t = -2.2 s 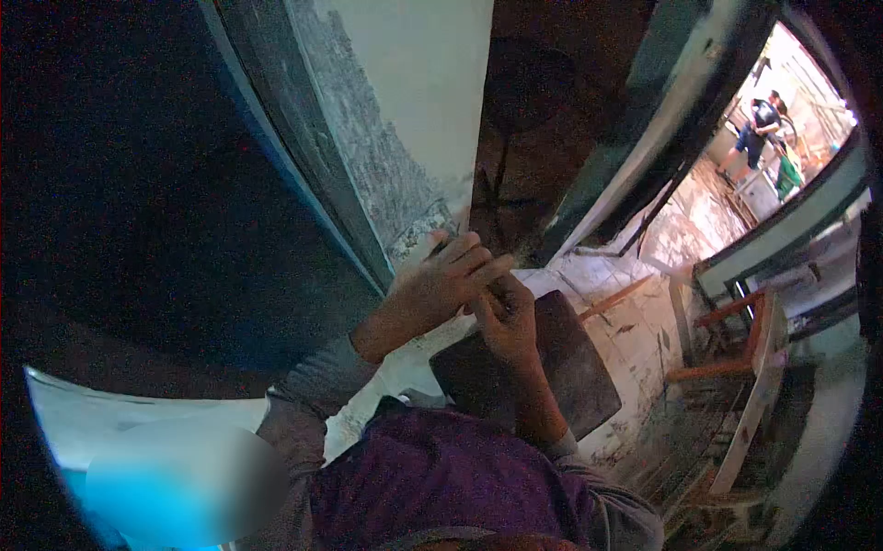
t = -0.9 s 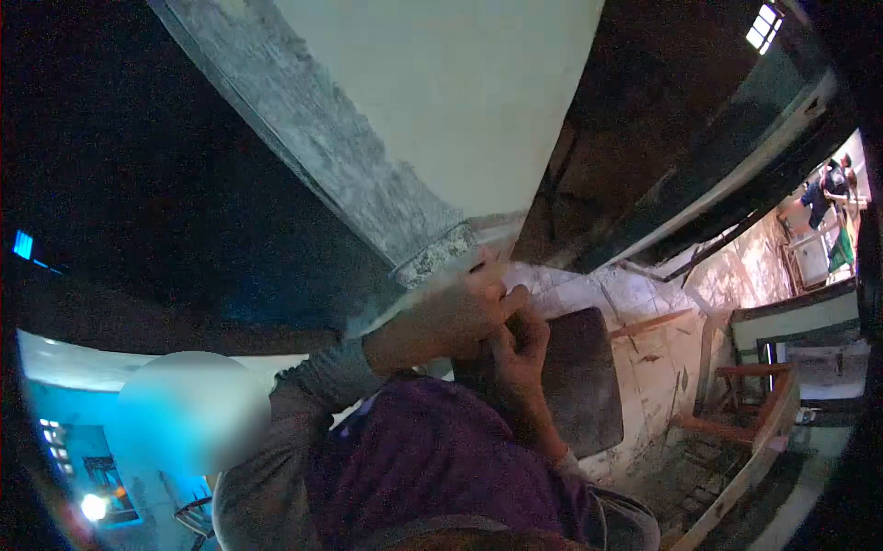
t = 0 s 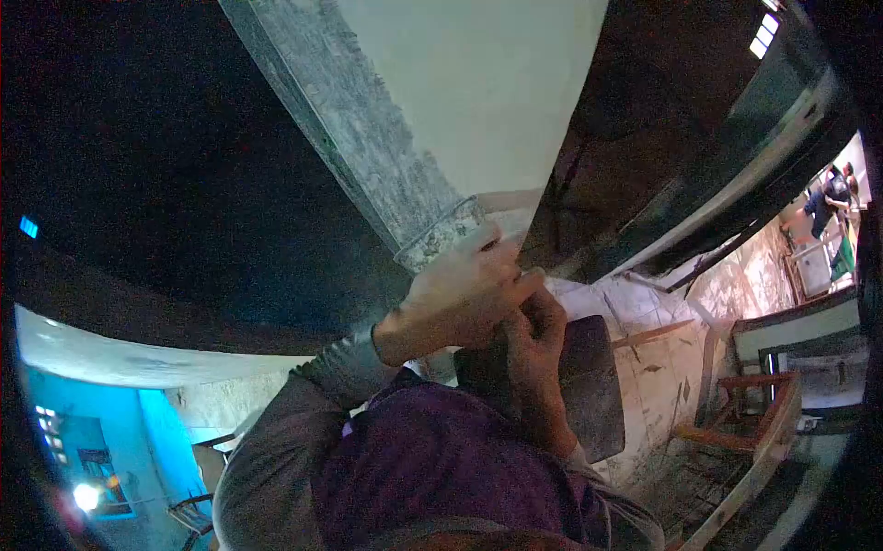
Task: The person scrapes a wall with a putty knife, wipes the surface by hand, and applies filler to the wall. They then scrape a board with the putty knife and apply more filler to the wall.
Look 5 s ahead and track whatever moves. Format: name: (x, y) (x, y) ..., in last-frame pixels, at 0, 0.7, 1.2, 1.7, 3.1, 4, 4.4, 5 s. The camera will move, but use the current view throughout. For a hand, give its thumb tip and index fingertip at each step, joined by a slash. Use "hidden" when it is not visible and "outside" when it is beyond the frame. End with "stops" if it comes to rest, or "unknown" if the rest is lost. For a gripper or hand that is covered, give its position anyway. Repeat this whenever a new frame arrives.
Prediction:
metal putty knife with wooden handle: (451, 234) (443, 228) (446, 233) (443, 234) (433, 226) (437, 228) (425, 221) (427, 230)
left hand: (493, 317)/(520, 284) (496, 311)/(528, 283) (491, 319)/(527, 287) (489, 306)/(519, 275) (481, 317)/(520, 276) (481, 308)/(507, 279) (483, 317)/(513, 280) (464, 318)/(496, 286)
right hand: (502, 303)/(501, 299) (498, 307)/(498, 299) (498, 300)/(498, 298) (496, 305)/(495, 289) (492, 304)/(491, 295) (486, 294)/(485, 284) (487, 308)/(486, 292) (483, 311)/(481, 286)

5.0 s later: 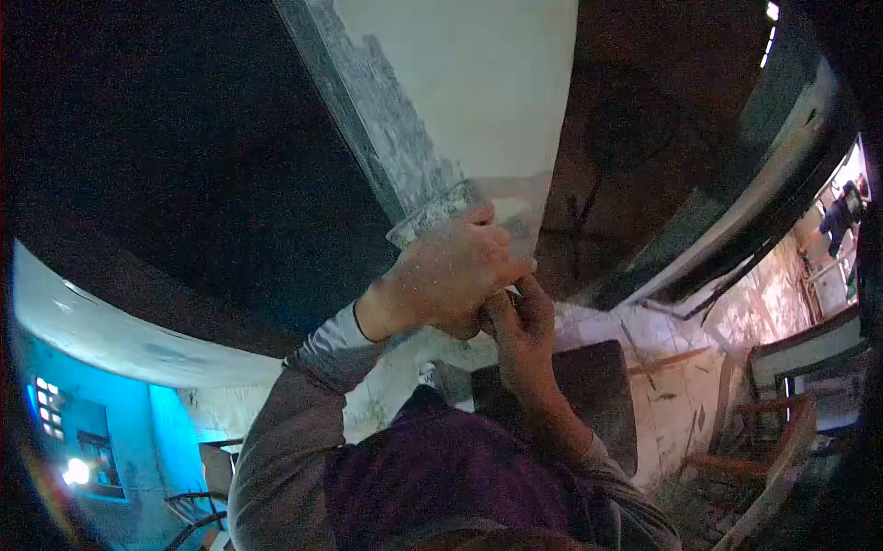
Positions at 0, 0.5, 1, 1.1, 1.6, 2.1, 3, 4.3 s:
metal putty knife with wooden handle: (441, 215) (432, 209) (425, 195) (412, 177) (417, 188) (413, 198) (438, 258) (478, 479)
left hand: (472, 299)/(502, 269) (466, 293)/(506, 262) (467, 280)/(507, 253) (468, 277)/(510, 242) (457, 293)/(502, 255) (451, 297)/(489, 264) (480, 317)/(507, 283) (408, 403)/(426, 386)
right hand: (488, 286)/(488, 266) (478, 281)/(480, 261) (476, 278)/(479, 254) (474, 267)/(475, 242) (474, 286)/(477, 260) (467, 279)/(466, 252) (475, 306)/(472, 288) (474, 500)/(486, 485)

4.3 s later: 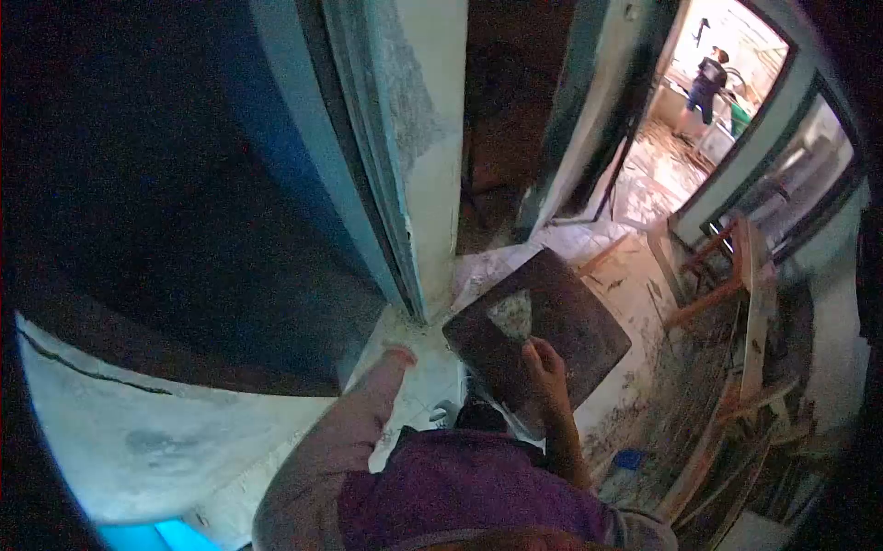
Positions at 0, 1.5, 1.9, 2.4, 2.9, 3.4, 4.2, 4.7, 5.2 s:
metal putty knife with wooden handle: (519, 331) (626, 345) (475, 169) (462, 139) (459, 139) (463, 137) (448, 145) (447, 148) (451, 155)
left hand: (410, 356)/(418, 333) (394, 352)/(394, 341) (350, 149)/(332, 142) (412, 114)/(369, 85) (397, 118)/(353, 99) (399, 116)/(361, 98) (396, 115)/(366, 98) (425, 201)/(416, 180) (454, 149)/(470, 150)
right hand: (530, 346)/(527, 339) (629, 373)/(625, 358) (479, 200)/(482, 185) (454, 170)/(464, 144) (452, 172)/(462, 141) (451, 172)/(461, 139) (444, 175)/(454, 138) (452, 182)/(459, 155) (468, 184)/(470, 168)

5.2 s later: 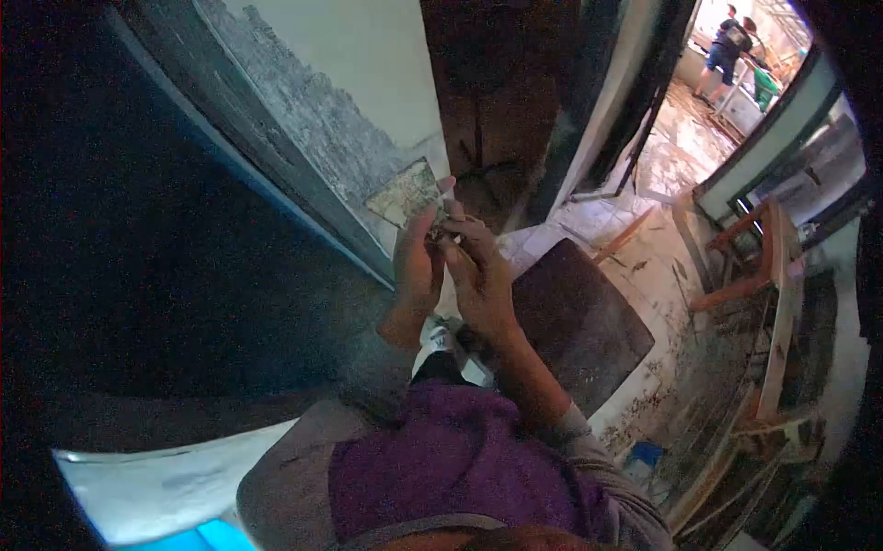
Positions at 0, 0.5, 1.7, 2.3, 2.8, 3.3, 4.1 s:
metal putty knife with wooden handle: (421, 209) (408, 199) (411, 193) (422, 185) (422, 181) (429, 177) (439, 174)
left hand: (423, 205)/(451, 193) (422, 177)/(439, 180) (426, 174)/(443, 175) (436, 176)/(454, 174) (441, 175)/(459, 177) (443, 165)/(460, 170) (456, 158)/(473, 165)
right hand: (448, 254)/(451, 228) (443, 231)/(439, 218) (442, 224)/(442, 209) (455, 220)/(455, 201) (458, 218)/(458, 202) (458, 215)/(461, 193) (468, 208)/(469, 190)

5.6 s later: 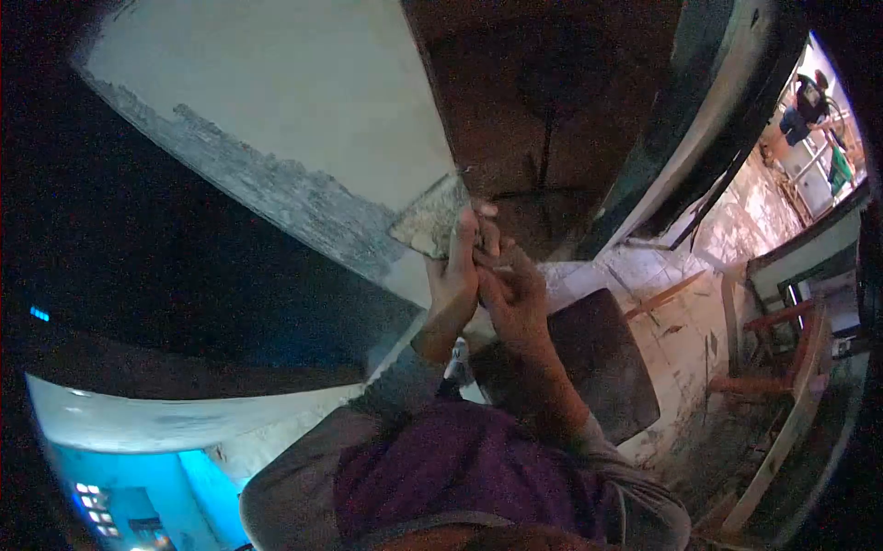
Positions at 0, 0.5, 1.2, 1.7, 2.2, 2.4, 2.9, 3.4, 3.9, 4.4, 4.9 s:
metal putty knife with wooden handle: (440, 225) (435, 216) (429, 216) (426, 170) (437, 243) (428, 197) (548, 344) (584, 386) (472, 396) (425, 301) (434, 186)
left hand: (467, 220)/(489, 222) (467, 206)/(488, 208) (455, 206)/(483, 208) (461, 170)/(490, 169) (462, 242)/(463, 215) (429, 215)/(463, 192) (442, 316)/(425, 288) (454, 263)/(476, 243) (431, 297)/(455, 271) (397, 399)/(414, 386) (481, 254)/(507, 228)
right hand: (483, 275)/(482, 258) (478, 268)/(480, 242) (474, 269)/(472, 243) (485, 240)/(481, 223) (476, 283)/(477, 264) (473, 263)/(474, 219) (547, 376)/(553, 354) (566, 421)/(581, 409) (455, 428)/(477, 407) (443, 361)/(453, 326) (475, 266)/(483, 249)

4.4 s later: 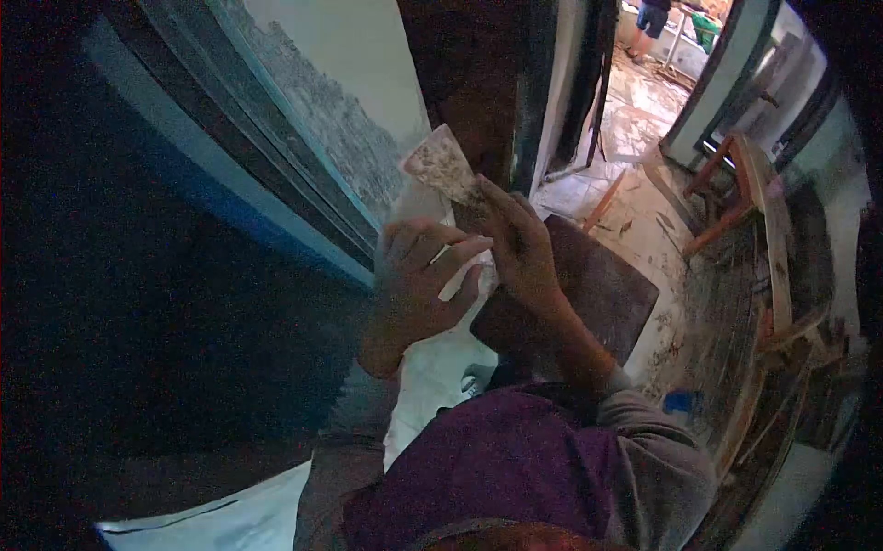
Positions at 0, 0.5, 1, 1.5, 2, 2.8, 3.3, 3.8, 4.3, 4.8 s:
metal putty knife with wooden handle: (454, 178) (414, 120) (406, 130) (406, 130) (412, 125) (406, 108) (411, 98) (410, 100) (425, 111) (432, 108)
left hand: (470, 272)/(481, 239) (468, 152)/(477, 127) (460, 158)/(463, 141) (464, 155)/(466, 137) (473, 151)/(476, 138) (475, 142)/(475, 129) (478, 129)/(477, 120) (476, 137)/(478, 122) (490, 137)/(487, 125) (500, 140)/(499, 127)
right hand: (488, 222)/(483, 184) (466, 165)/(467, 148) (458, 175)/(454, 155) (464, 175)/(464, 161) (472, 167)/(470, 154) (470, 166)/(464, 151) (470, 151)/(470, 142) (475, 153)/(482, 149) (483, 156)/(489, 153) (494, 156)/(498, 151)

